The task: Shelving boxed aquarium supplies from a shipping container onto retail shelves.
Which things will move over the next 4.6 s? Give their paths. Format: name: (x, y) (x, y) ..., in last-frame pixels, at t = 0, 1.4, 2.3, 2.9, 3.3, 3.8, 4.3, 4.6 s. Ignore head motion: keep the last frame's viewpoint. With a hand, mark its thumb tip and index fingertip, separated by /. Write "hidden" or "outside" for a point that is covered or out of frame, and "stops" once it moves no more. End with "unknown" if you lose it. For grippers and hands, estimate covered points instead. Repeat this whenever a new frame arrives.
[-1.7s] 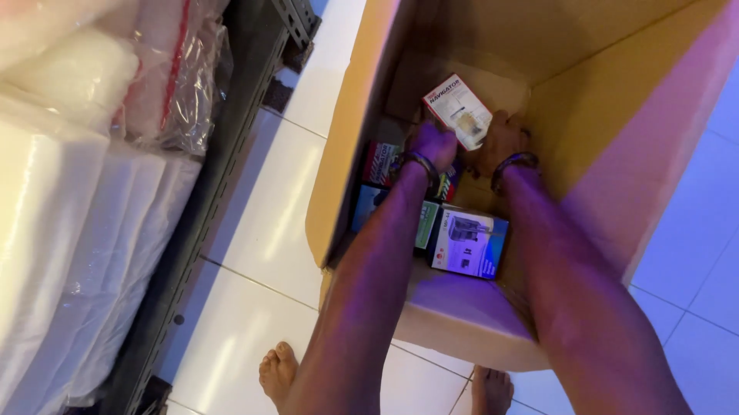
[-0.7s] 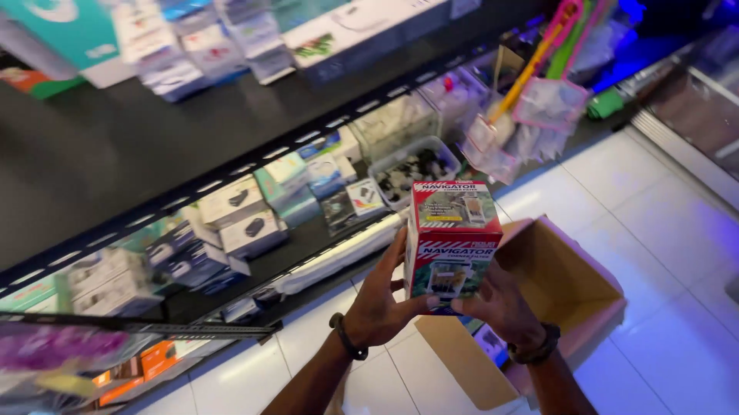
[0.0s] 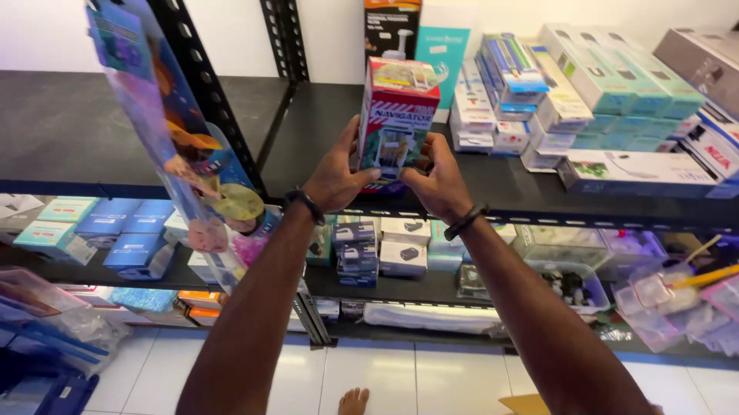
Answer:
red Navigator filter box: (397, 124) (341, 42) (339, 40) hidden hidden hidden hidden hidden
left hand: (392, 170)/(366, 111) (330, 91)/(325, 90) (332, 89)/(326, 84) (452, 271)/(451, 264) outside outside outside outside
right hand: (398, 169)/(412, 133) (363, 97)/(360, 95) (354, 102)/(351, 84) (515, 307)/(511, 307) outside outside outside outside

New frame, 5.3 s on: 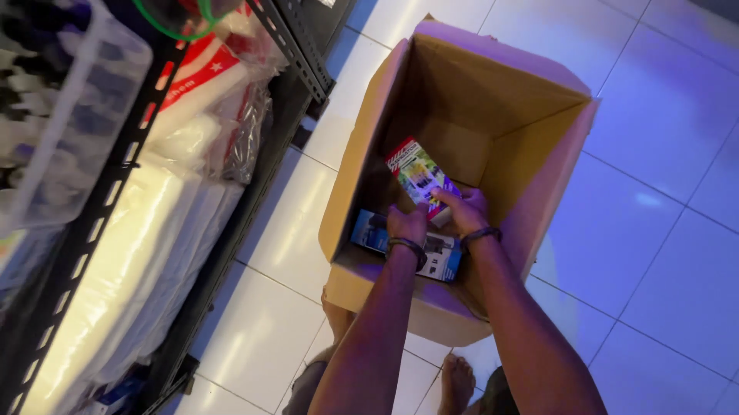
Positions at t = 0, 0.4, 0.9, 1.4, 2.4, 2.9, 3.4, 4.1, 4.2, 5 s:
red Navigator filter box: (423, 180) outside hidden hidden hidden hidden hidden hidden hidden hidden
left hand: (429, 201)/(401, 207) outside/(417, 281) unknown
right hand: (430, 191)/(456, 190) (508, 353)/(529, 278) unknown

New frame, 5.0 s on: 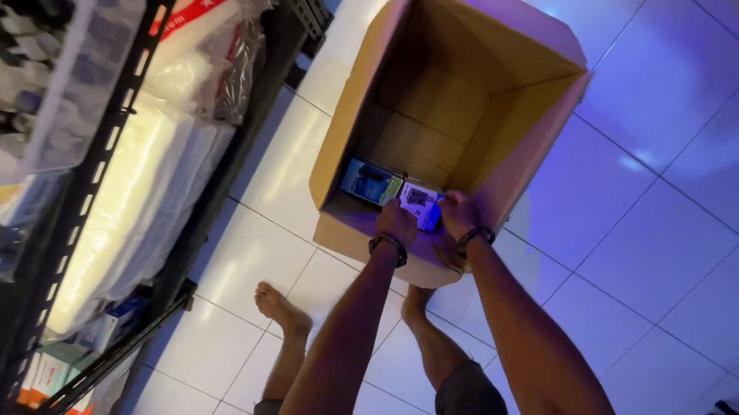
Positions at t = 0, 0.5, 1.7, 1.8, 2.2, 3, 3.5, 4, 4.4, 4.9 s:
blue and white Yamano box: (420, 205) (414, 195) (428, 177) (440, 172) (353, 329) hidden hidden hidden hidden hidden
left hand: (407, 209)/(405, 204) (408, 193)/(409, 202) (409, 174)/(400, 166) (416, 180)/(395, 163) outside/(240, 279) unknown
right hand: (438, 196)/(446, 191) (422, 196)/(441, 191) (429, 166)/(465, 158) (453, 174)/(478, 154) (422, 335)/(426, 218) unknown

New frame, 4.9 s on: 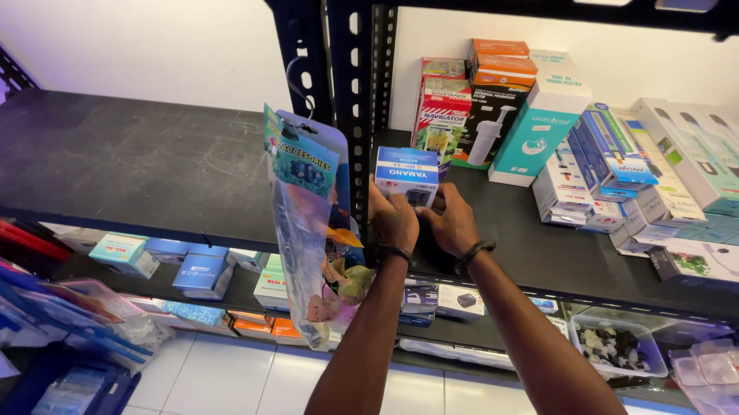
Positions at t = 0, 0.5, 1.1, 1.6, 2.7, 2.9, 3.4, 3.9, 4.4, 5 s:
blue and white Yamano box: (406, 179) (395, 162) (386, 150) (390, 148) (389, 127) (388, 127) (377, 130) (410, 127) hidden hidden
left hand: (393, 197)/(371, 176) (408, 170)/(377, 176) (382, 166)/(374, 171) (382, 161)/(385, 169) (390, 130)/(394, 119) (385, 126)/(393, 113) (372, 113)/(375, 120) (384, 128)/(388, 120) outside outside
right hand: (413, 210)/(427, 193) (407, 191)/(411, 169) (394, 187)/(415, 160) (392, 172)/(419, 164) (411, 142)/(406, 113) (408, 140)/(403, 108) (397, 161)/(380, 134) (603, 277)/(606, 261) outside outside

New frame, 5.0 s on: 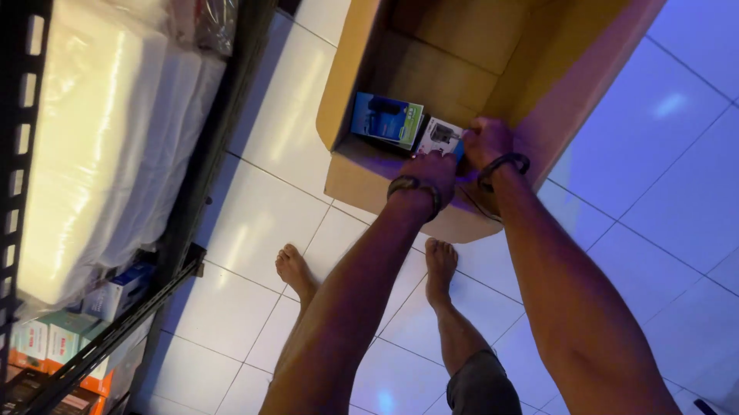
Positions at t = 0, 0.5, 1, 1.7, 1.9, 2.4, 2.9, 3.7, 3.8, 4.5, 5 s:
blue and white Yamano box: (441, 139) (433, 131) (431, 129) (434, 127) (443, 144) (461, 137) (485, 261) hidden hidden hidden hidden
left hand: (451, 177)/(448, 165) (441, 169)/(440, 160) (446, 160)/(438, 158) (469, 145)/(451, 138) (453, 132)/(438, 140) (461, 138)/(453, 123) (495, 336)/(381, 186) unknown
right hand: (465, 133)/(467, 125) (448, 135)/(457, 115) (448, 146)/(447, 138) (459, 152)/(464, 132) (449, 153)/(458, 138) (467, 149)/(481, 126) (488, 288)/(480, 239) unknown

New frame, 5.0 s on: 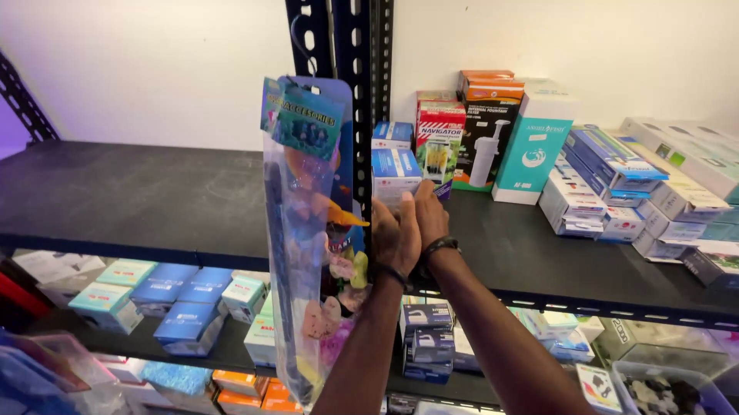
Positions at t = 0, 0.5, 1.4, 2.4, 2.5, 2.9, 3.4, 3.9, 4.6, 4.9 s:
blue and white Yamano box: (395, 176) (393, 163) (408, 183) stops
blue and green filter box: outside outside outside outside outside outside outside outside (542, 254) (490, 218)
left hand: (406, 199)/(374, 197) (403, 179)/(378, 189) outside outside outside outside outside outside (523, 293)/(499, 250) (475, 246)/(457, 216)
right hand: (404, 197)/(416, 202) (400, 187)/(411, 193) outside outside outside outside outside outside (561, 291)/(559, 257) (499, 241)/(505, 216)

